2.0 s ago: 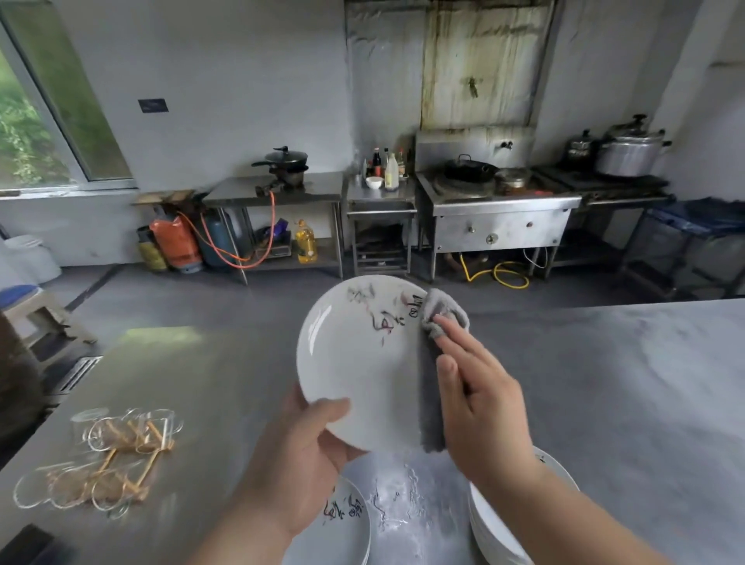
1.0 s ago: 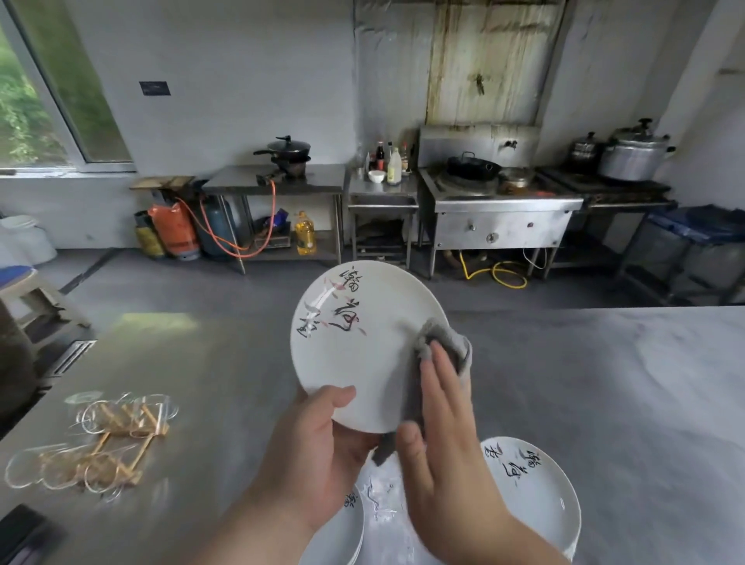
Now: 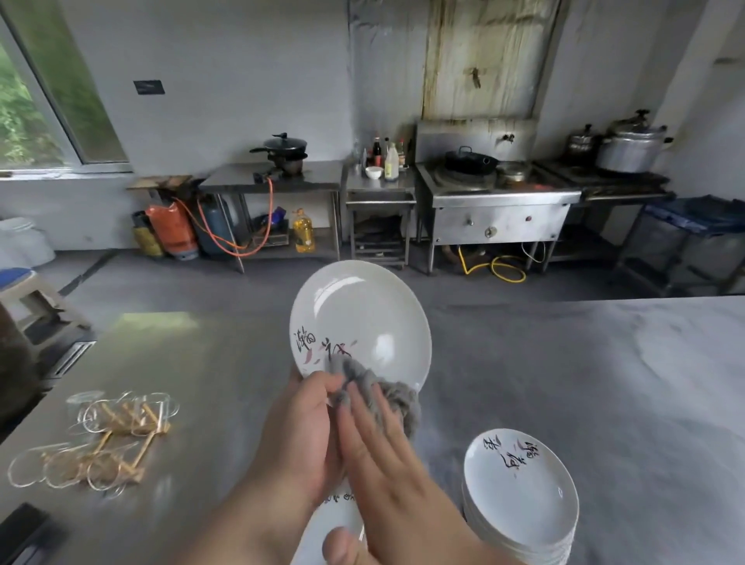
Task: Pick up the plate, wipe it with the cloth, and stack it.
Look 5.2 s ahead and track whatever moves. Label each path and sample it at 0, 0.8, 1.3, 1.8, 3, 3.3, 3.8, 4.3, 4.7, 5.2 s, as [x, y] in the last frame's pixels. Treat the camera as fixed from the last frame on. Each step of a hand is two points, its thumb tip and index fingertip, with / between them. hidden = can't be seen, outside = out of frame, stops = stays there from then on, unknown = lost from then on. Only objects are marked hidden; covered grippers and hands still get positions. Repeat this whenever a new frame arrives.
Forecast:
white plate with calligraphy: [361, 332] [390, 408] [383, 411] [388, 370] [360, 377] [330, 387] [292, 383] [285, 361] [276, 350] [268, 363]
gray cloth: [378, 394] [485, 459] [448, 355] [383, 395] [363, 374] [362, 362] [341, 384] [328, 370] [322, 364] [310, 345]
left hand: [349, 379]/[358, 352] [323, 372]/[349, 411] [331, 373]/[353, 367] [352, 367]/[369, 348] [320, 376]/[342, 345] [294, 382]/[321, 344] [254, 383]/[280, 343] [226, 360]/[264, 330] [230, 354]/[266, 334] [227, 338]/[278, 333]
right hand: [317, 487]/[339, 402] [450, 382]/[464, 397] [453, 385]/[438, 368] [371, 444]/[371, 365] [313, 476]/[322, 357] [344, 348]/[358, 282] [331, 393]/[363, 311] [299, 407]/[345, 335] [292, 379]/[336, 323] [289, 354]/[330, 304]

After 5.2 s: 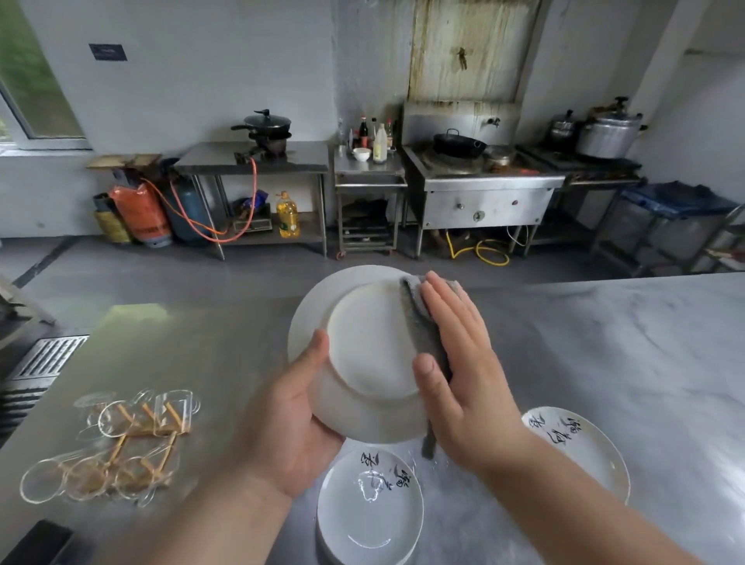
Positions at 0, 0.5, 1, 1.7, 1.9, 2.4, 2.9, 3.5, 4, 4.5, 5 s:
white plate with calligraphy: [372, 353] [477, 344] [583, 354] [627, 332] [617, 321] [626, 439] [631, 428] [585, 448] [580, 456] stops
gray cloth: [427, 332] [525, 336] [612, 287] [678, 355] [663, 331] [691, 451] [706, 475] [652, 496] [645, 486] [593, 454] [428, 488]
left hand: [328, 328]/[375, 321] [435, 338]/[447, 318] [509, 334]/[516, 320] [586, 337]/[588, 342] [575, 331]/[570, 324] [570, 403]/[561, 396] [602, 393]/[533, 407] [529, 435]/[524, 425] [519, 444]/[511, 432] [479, 437]/[462, 425] [318, 504]/[304, 527]
right hand: [422, 343]/[432, 288] [517, 350]/[516, 302] [645, 306]/[580, 269] [673, 402]/[641, 343] [695, 341]/[635, 291] [627, 385]/[639, 425] [669, 397]/[659, 437] [622, 467]/[626, 454] [617, 472]/[638, 473] [578, 438]/[594, 449] [410, 491]/[427, 477]

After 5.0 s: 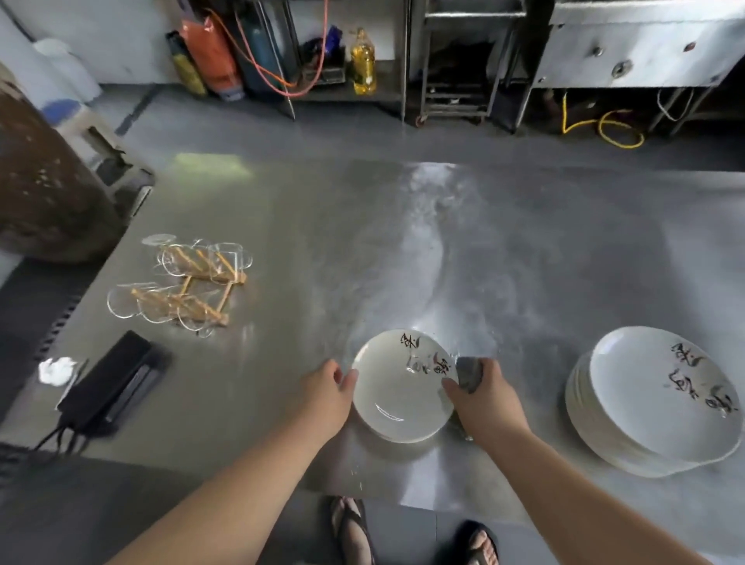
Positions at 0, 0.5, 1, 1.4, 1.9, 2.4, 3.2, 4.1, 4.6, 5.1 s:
white plate with calligraphy: [404, 386] [404, 385] [447, 284] [531, 228] [576, 202] [582, 190] [621, 200] [635, 255] [608, 249] [615, 178]
gray cloth: [468, 382] [468, 393] [541, 330] [552, 214] [585, 220] [553, 288] [677, 244] [688, 219] [636, 237] [693, 248]
left hand: [352, 370]/[337, 386] [360, 374]/[342, 388] [382, 301]/[389, 275] [448, 262]/[475, 211] [472, 248]/[511, 179] [459, 252]/[521, 176] [497, 259]/[551, 179] [514, 308]/[566, 244] [494, 302]/[552, 229] [511, 271]/[550, 173]
right hand: [447, 380]/[469, 372] [458, 390]/[464, 390] [537, 291]/[536, 286] [543, 250]/[540, 168] [482, 363]/[473, 199] [499, 441]/[477, 251] [588, 292]/[631, 131] [597, 289]/[635, 126] [580, 280]/[626, 145] [691, 256]/[707, 133]

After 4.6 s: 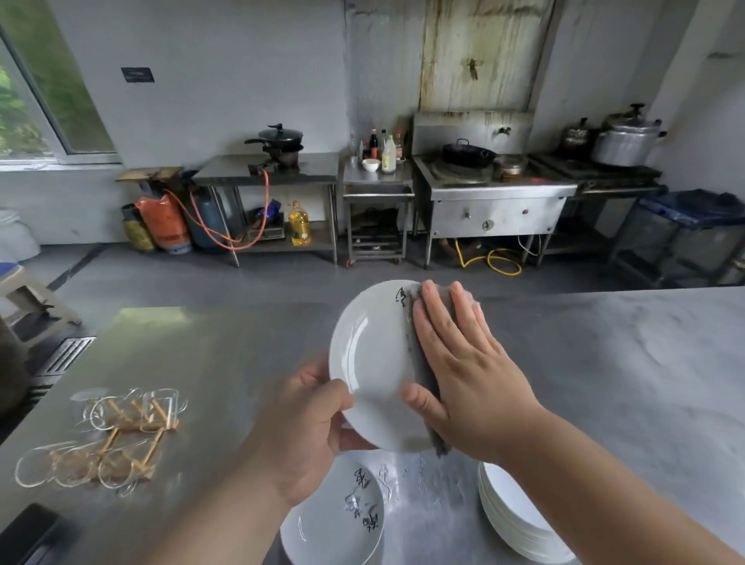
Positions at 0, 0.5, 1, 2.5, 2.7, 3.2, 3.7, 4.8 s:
white plate with calligraphy: [399, 365] [392, 329] [377, 339] [389, 317] [412, 314] [410, 329] [421, 332] [416, 351]
gray cloth: [426, 355] [443, 359] [441, 357] [446, 331] [441, 362] [465, 375] [468, 374] [445, 316]
left hand: [352, 404]/[381, 356] [359, 383]/[372, 326] [338, 356]/[374, 324] [373, 352]/[384, 298] [405, 366]/[408, 306] [375, 349]/[380, 306] [406, 375]/[405, 315] [388, 346]/[401, 336]
right hand: [396, 383]/[417, 305] [426, 365]/[446, 300] [426, 381]/[429, 306] [412, 366]/[428, 314] [436, 362]/[456, 315] [435, 397]/[455, 336] [413, 413]/[444, 347] [453, 316]/[448, 266]

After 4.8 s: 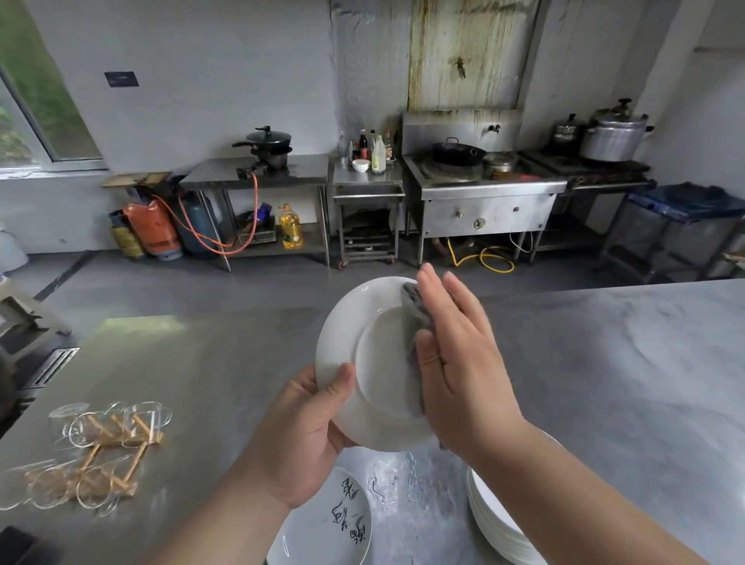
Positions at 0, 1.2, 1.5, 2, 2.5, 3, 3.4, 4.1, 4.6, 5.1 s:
white plate with calligraphy: [390, 363] [375, 332] [389, 337] [420, 380] [416, 390] [413, 339] [439, 326] [461, 327] [423, 319] [399, 309]
gray cloth: [419, 326] [384, 397] [430, 390] [441, 428] [444, 370] [455, 418] [447, 443] [527, 383] [442, 432] [447, 384]
left hand: [358, 360]/[376, 347] [337, 328]/[378, 321] [349, 330]/[385, 319] [403, 368]/[420, 364] [401, 379]/[411, 364] [361, 341]/[395, 316] [388, 329]/[434, 319] [408, 301]/[433, 283] [388, 320]/[408, 303] [390, 325]/[410, 306]
right hand: [426, 326]/[422, 274] [355, 427]/[399, 341] [397, 364]/[433, 289] [387, 357]/[400, 277] [399, 360]/[401, 282] [458, 336]/[472, 277] [473, 393]/[503, 327] [544, 302]/[524, 253] [464, 363]/[488, 298] [433, 359]/[465, 308]

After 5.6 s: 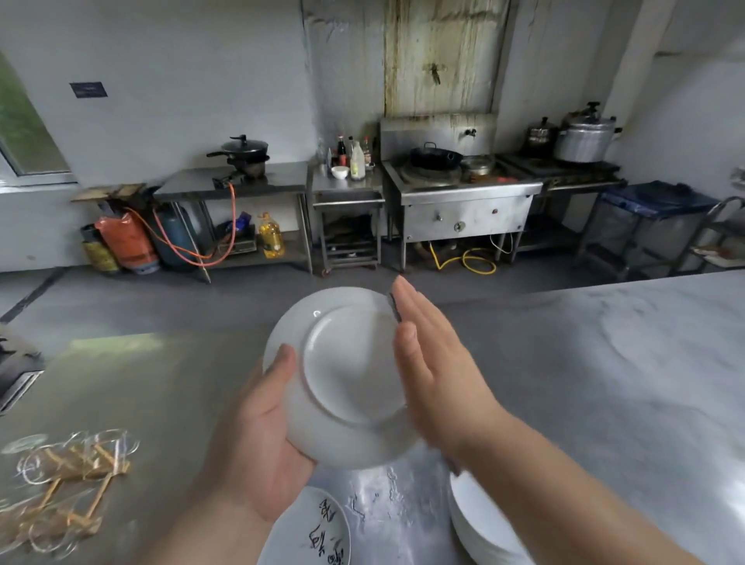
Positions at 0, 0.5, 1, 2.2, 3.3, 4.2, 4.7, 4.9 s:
white plate with calligraphy: [349, 376] [369, 345] [481, 419] [524, 479] [492, 495] stops
white plate with calligraphy: [305, 536] [305, 536] [305, 536] [305, 536] [305, 536] [268, 464] [267, 406] [324, 408]
gray cloth: [413, 361] [499, 398] [517, 492] [590, 528] [378, 552] [355, 512] [397, 407] [362, 365]
left hand: [293, 344]/[348, 333] [319, 336]/[353, 318] [430, 396]/[443, 391] [457, 471]/[456, 462] outside [222, 469]/[214, 476] [235, 440]/[248, 390] [285, 436]/[301, 384]
right hand: [400, 327]/[401, 281] [423, 310]/[440, 276] [523, 409]/[497, 434] [553, 481]/[558, 475] [343, 520]/[355, 510] [334, 458]/[344, 464] [374, 338]/[380, 338] [362, 350]/[352, 314]

